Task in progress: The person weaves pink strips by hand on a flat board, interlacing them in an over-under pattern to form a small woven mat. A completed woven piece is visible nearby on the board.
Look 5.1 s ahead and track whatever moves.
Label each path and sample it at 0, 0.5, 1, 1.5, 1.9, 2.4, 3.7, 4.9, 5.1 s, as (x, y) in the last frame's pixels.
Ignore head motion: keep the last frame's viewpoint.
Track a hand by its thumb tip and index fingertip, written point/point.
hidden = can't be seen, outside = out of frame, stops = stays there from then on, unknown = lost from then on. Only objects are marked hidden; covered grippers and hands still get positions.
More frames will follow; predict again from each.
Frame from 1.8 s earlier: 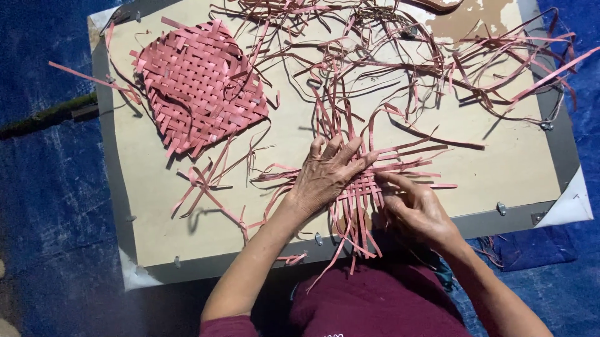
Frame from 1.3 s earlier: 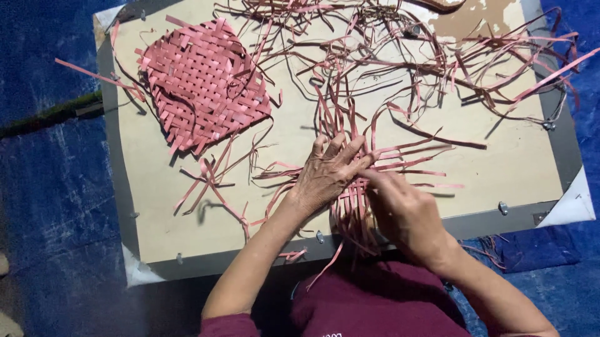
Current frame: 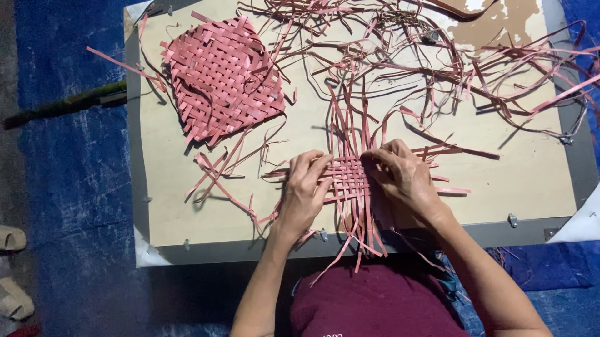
left hand: (330, 180)/(331, 158) (333, 191)/(330, 174) (338, 193)/(334, 170) (336, 192)/(331, 172) (340, 193)/(336, 172) (341, 191)/(337, 173) (343, 197)/(339, 173) (328, 197)/(337, 171) (324, 208)/(332, 184)
right hand: (375, 173)/(369, 158) (373, 172)/(366, 154) (373, 176)/(366, 156) (373, 174)/(366, 155) (374, 173)/(366, 156) (374, 177)/(366, 156) (378, 200)/(363, 156) (379, 200)/(366, 162) (376, 197)/(364, 160)

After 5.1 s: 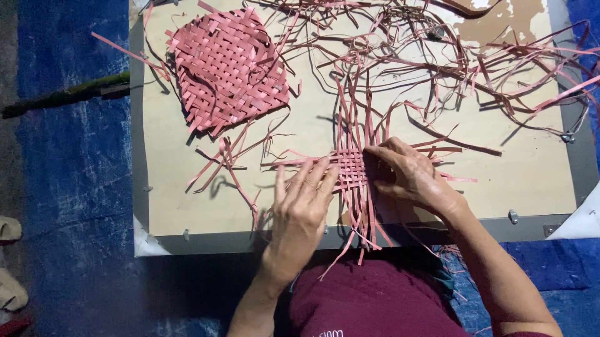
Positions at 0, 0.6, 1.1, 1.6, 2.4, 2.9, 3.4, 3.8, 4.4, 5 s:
small unfinished pink woven mat: (352, 168) (350, 170) (354, 170) (364, 167) (363, 165) (366, 166) (368, 167) (369, 167) (366, 156) (366, 156)
single pink strip: hidden hidden hidden hidden (427, 62) (440, 40) (461, 6) (452, 23) (353, 134) (331, 129)
left hand: (327, 195)/(336, 170) (335, 185)/(337, 175) (342, 164)/(341, 140) (346, 164)/(352, 152) (341, 162)/(349, 146) (340, 161)/(351, 145) (344, 161)/(352, 146) (345, 160)/(352, 146) (329, 152)/(332, 138) (229, 142)/(239, 136)
right hand: (377, 186)/(367, 149) (376, 189)/(366, 152) (379, 190)/(367, 151) (377, 194)/(361, 163) (419, 45)/(412, 50) unknown

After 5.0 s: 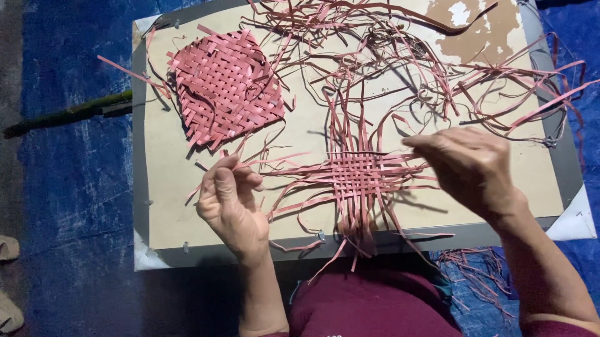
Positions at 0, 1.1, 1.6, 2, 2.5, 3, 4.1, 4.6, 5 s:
single pink strip: (323, 153) (356, 160) (352, 160) (331, 119) (334, 109) (351, 137) (357, 145) (351, 143) (342, 144)
left hand: (227, 168)/(237, 161) (334, 158)/(337, 145) (337, 140)/(330, 131) (323, 139)/(325, 134) (324, 134)/(329, 148) (323, 144)/(325, 133) (322, 154)/(326, 149) (328, 147)/(329, 149) (323, 155)/(328, 151)
right hand: (412, 150)/(405, 144) (377, 143)/(377, 145) (378, 142)/(377, 148) (373, 143)/(376, 143) (380, 136)/(383, 136) (384, 143)/(387, 145) (389, 147)/(394, 147) (356, 169)/(345, 161) (356, 165)/(350, 141)

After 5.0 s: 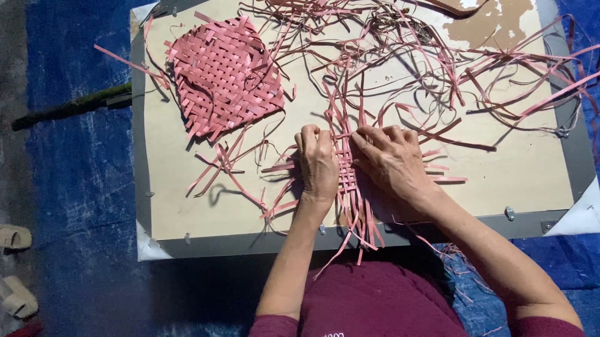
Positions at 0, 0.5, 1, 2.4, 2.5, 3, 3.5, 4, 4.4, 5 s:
single pink strip: (345, 136) (342, 142) (340, 149) (358, 146) (356, 146) hidden hidden hidden hidden hidden
left hand: (326, 147)/(331, 143) (330, 156)/(332, 143) (340, 165)/(331, 150) (346, 145)/(348, 143) (344, 143)/(343, 143) (338, 142)/(339, 141) (337, 142)/(337, 139) stops
right hand: (359, 157)/(353, 133) (357, 160)/(346, 144) (353, 157)/(345, 149) (364, 168)/(365, 174) (371, 156)/(371, 156) (357, 129)/(354, 122) (349, 125)/(352, 125) (358, 135)/(352, 130) (350, 137)/(352, 132) (346, 138)/(342, 118)

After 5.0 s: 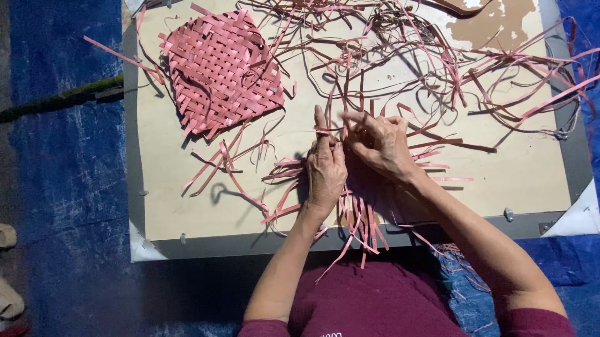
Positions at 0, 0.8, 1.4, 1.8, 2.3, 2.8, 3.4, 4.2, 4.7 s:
small unfinished pink woven mat: (354, 169) (356, 173) (357, 171) (354, 171) (356, 171) (358, 174) (360, 173) (368, 174) (366, 173)
left hand: (336, 144)/(336, 142) (350, 154)/(352, 144) (352, 150)/(352, 149) (352, 159)/(348, 146) (353, 159)/(346, 149) (354, 158)/(348, 151) (351, 155)/(347, 150) (373, 161)/(374, 151) (370, 152)/(366, 150)
right hand: (349, 141)/(345, 120) (372, 155)/(370, 156) (360, 159)/(355, 154) (367, 151)/(366, 143) (366, 157)/(364, 149) (372, 164)/(371, 148) (385, 146)/(377, 136) (401, 180)/(386, 185) (387, 176)/(381, 179)

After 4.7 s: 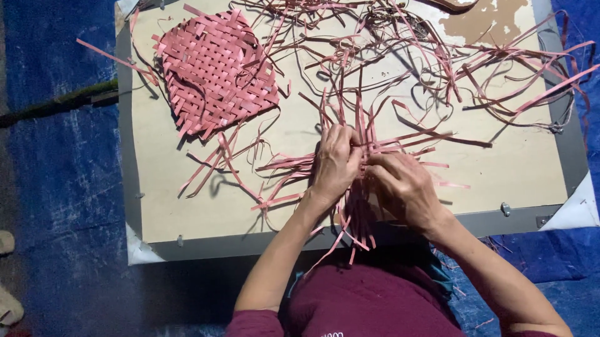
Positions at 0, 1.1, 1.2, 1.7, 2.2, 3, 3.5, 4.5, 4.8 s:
left hand: (361, 147)/(356, 145) (350, 135)/(350, 131) (349, 135)/(347, 137) (353, 151)/(351, 141) (358, 153)/(354, 145) (354, 143)/(350, 142) (360, 138)/(350, 138) (352, 129)/(347, 128) (368, 145)/(370, 137)
right hand: (377, 170)/(372, 173) (363, 159)/(359, 141) (356, 160)/(355, 148) (369, 157)/(365, 141) (366, 159)/(365, 143) (373, 164)/(373, 154) (377, 170)/(368, 151) (386, 167)/(375, 153) (390, 160)/(381, 149)

